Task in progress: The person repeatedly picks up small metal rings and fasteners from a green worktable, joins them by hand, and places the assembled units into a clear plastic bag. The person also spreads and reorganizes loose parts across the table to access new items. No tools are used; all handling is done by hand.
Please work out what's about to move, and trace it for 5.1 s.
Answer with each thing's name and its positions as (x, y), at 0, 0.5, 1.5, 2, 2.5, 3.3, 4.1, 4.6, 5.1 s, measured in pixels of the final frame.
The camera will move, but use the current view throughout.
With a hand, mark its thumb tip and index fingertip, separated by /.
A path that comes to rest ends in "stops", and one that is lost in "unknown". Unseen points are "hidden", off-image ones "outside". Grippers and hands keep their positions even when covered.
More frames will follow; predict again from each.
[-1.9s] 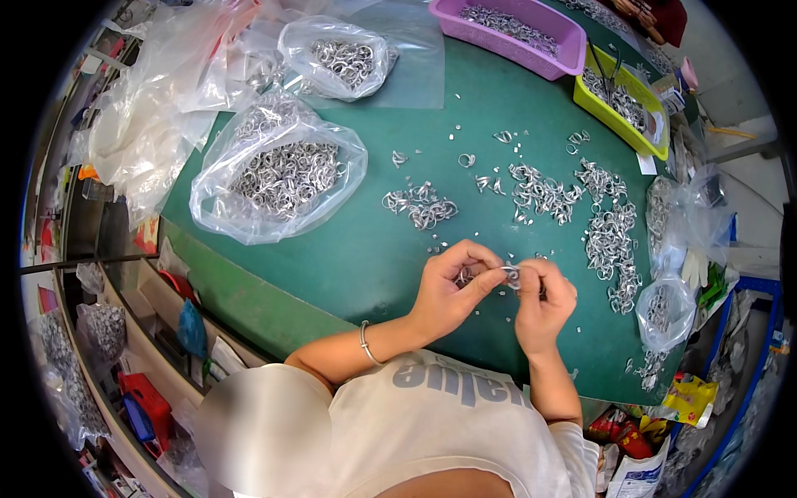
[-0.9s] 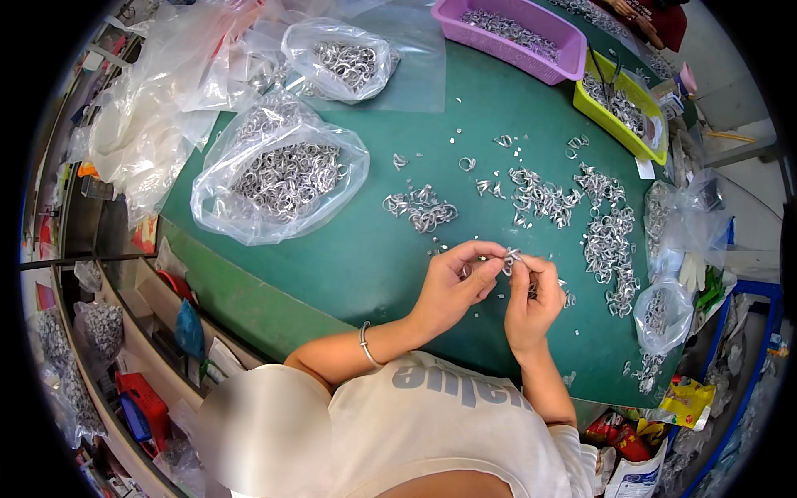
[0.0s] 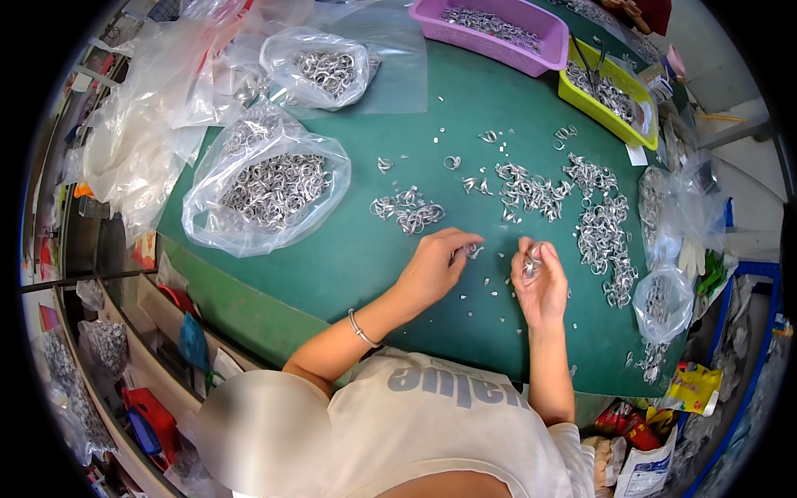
pile of silver metal rings: (604, 237) (604, 237) (596, 236) (607, 236) (606, 247) (599, 223) (595, 240) (591, 226) (521, 221)
left hand: (463, 244)/(479, 234) (475, 247)/(493, 260) (467, 276)/(476, 265) (471, 273)/(473, 267) (472, 268)/(468, 265) (468, 268)/(468, 263) stops
right hand: (543, 244)/(533, 250) (486, 273)/(492, 250) (601, 241)/(601, 224) (525, 250)/(541, 235) (624, 249)/(620, 233) (602, 231)/(606, 201) (599, 247)/(598, 225) (585, 243)/(616, 227) (510, 263)/(512, 248)

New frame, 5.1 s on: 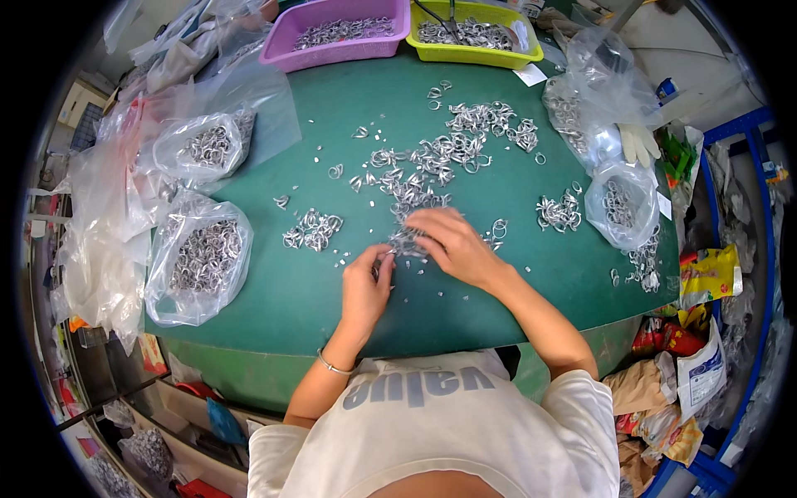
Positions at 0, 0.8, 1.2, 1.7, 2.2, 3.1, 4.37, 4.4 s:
handful of silver metal rings: hidden hidden hidden (432, 282) (434, 289) (430, 302) (420, 299) (420, 296)
pile of silver metal rings: (421, 193) (409, 196) (391, 198) (382, 210) stops
left hand: (390, 257)/(389, 249) (393, 248)/(409, 233) (354, 236)/(365, 219) (435, 252)/(456, 259) (442, 260)/(460, 260) (439, 282)/(454, 272) (431, 267)/(445, 269) (429, 265)/(444, 264)
right hand: (424, 237)/(417, 222) (513, 165)/(512, 151) (469, 176)/(479, 168) (467, 238)/(465, 232) (479, 252)/(480, 241) (473, 230)/(476, 219) (450, 210)/(447, 200) (450, 212)/(447, 200)

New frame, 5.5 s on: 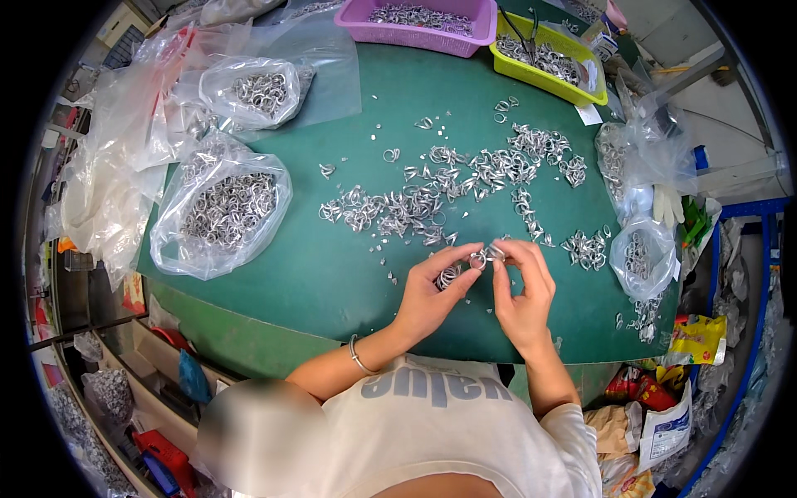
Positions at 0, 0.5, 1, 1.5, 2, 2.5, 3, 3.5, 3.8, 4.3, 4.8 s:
handful of silver metal rings: (448, 275) (450, 285) (442, 278) (450, 287) (440, 285) (419, 299) (418, 299) (413, 302) (415, 305) (407, 302) (383, 285)
pile of silver metal rings: (413, 205) (413, 205) (413, 205) (413, 205) (413, 205) (416, 213) (502, 178) (493, 175) (493, 175) (473, 179) (463, 174)
left hand: (474, 274)/(478, 249) (472, 280)/(479, 248) (471, 278)/(477, 245) (471, 275)/(474, 255) (450, 261)/(461, 268) (419, 256)/(439, 289) (437, 281)/(448, 284) (434, 290)/(443, 299) (439, 298)/(446, 307) (432, 293)/(440, 304) (379, 256)/(396, 248)
right hand: (498, 261)/(496, 244) (498, 265)/(501, 259) (494, 272)/(498, 271) (489, 273)/(497, 272) (504, 249)/(515, 243) (427, 237)/(421, 208) (531, 198)/(529, 192) (423, 223)/(425, 201) (385, 231)/(381, 198) (454, 184)/(453, 171) (391, 215)/(385, 202)

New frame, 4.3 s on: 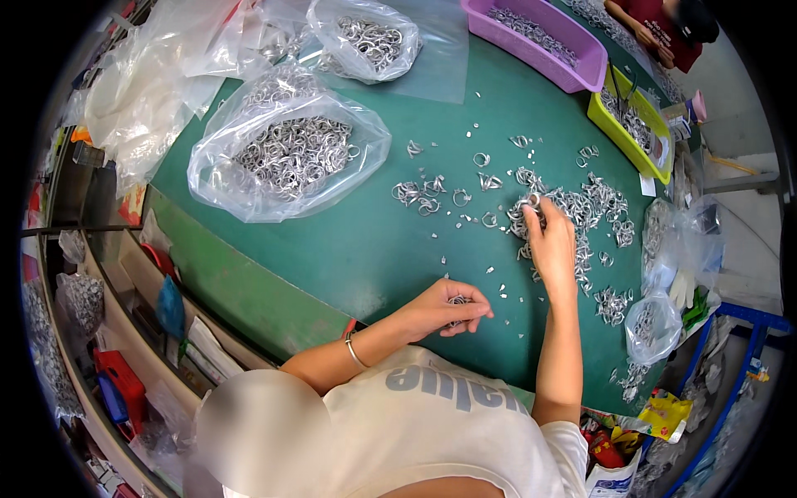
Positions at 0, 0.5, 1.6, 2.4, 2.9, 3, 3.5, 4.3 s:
handful of silver metal rings: (457, 308) (437, 284) (416, 249) (421, 257) (422, 259) (425, 264) (433, 271) (430, 270)
interlocked silver rings: hidden (459, 214) (459, 242) (463, 250) (464, 256) (465, 256) (469, 261) (467, 273)
left hand: (486, 307)/(486, 318) (445, 255)/(460, 251) (442, 239)/(452, 234) (449, 250)/(459, 241) (451, 253)/(463, 243) (455, 258)/(464, 243) (466, 277)/(462, 250) (457, 266)/(469, 261)
right hand: (531, 209)/(533, 197) (464, 217)/(463, 203) (465, 240)/(461, 234) (470, 243)/(468, 235) (474, 249)/(474, 240) (478, 248)/(477, 240) (476, 257)/(479, 249) (483, 270)/(479, 256)

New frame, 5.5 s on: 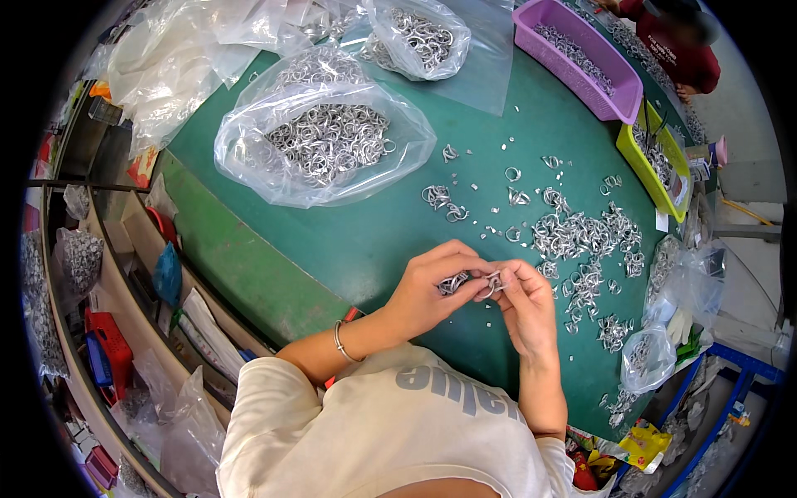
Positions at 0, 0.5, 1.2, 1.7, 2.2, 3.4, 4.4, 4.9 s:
handful of silver metal rings: (452, 284) (460, 283) (453, 282) (453, 282) (445, 269) (427, 266) (480, 285) (512, 298)
interlocked silver rings: (494, 283) (500, 273) (497, 275) (496, 275) (513, 282) hidden hidden hidden
pile of silver metal rings: (579, 235) (579, 235) (579, 235) (579, 235) (579, 235) (579, 235) (569, 254) (589, 283)
left hand: (479, 284)/(488, 268) (485, 277)/(483, 266) (481, 278)/(481, 271) (483, 280)/(494, 248) (473, 268)/(480, 244) (452, 264)/(463, 260) (496, 248)/(489, 280) (540, 287)/(540, 265)
right hand: (501, 275)/(487, 273) (490, 284)/(481, 265) (507, 286)/(505, 274) (500, 289)/(497, 278) (522, 281)/(520, 271) (515, 220)/(511, 212) (537, 248)/(562, 229) (604, 229)/(631, 217)

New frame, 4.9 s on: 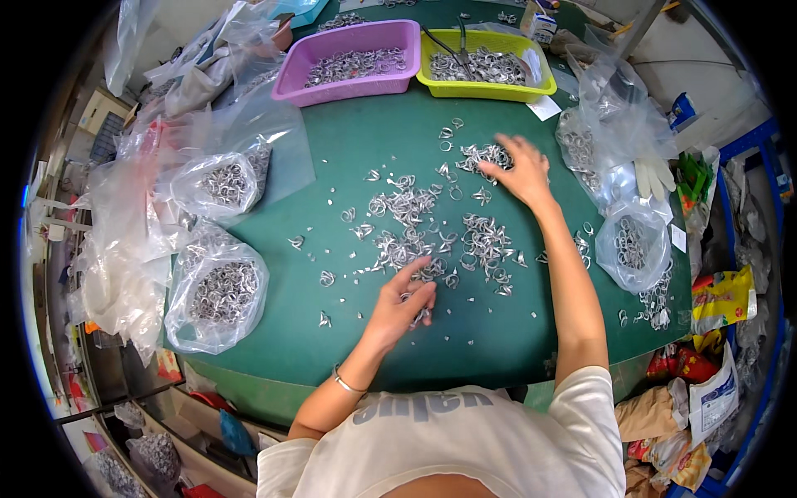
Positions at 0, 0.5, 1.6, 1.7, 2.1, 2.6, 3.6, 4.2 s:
handful of silver metal rings: (416, 311) (366, 300) (423, 277) (422, 284) (417, 288) (423, 302) (424, 334) (424, 337)
pile of silver metal rings: (486, 240) (494, 240) (472, 252) (472, 252) (472, 252) (472, 252) (506, 254) (506, 258)
left hand: (430, 286)/(429, 263) (374, 271)/(366, 258) (422, 253)/(438, 244) (418, 259)/(438, 251) (414, 260)/(435, 260) (419, 270)/(432, 283) (432, 303)/(443, 318) (430, 307)/(442, 319)
right hand: (479, 174)/(499, 139) (497, 223)/(500, 208) (445, 240)/(446, 229) (444, 228)/(450, 219) (446, 222)/(452, 219) (447, 223)/(451, 222) (529, 237)/(528, 234) (506, 232)/(514, 218)

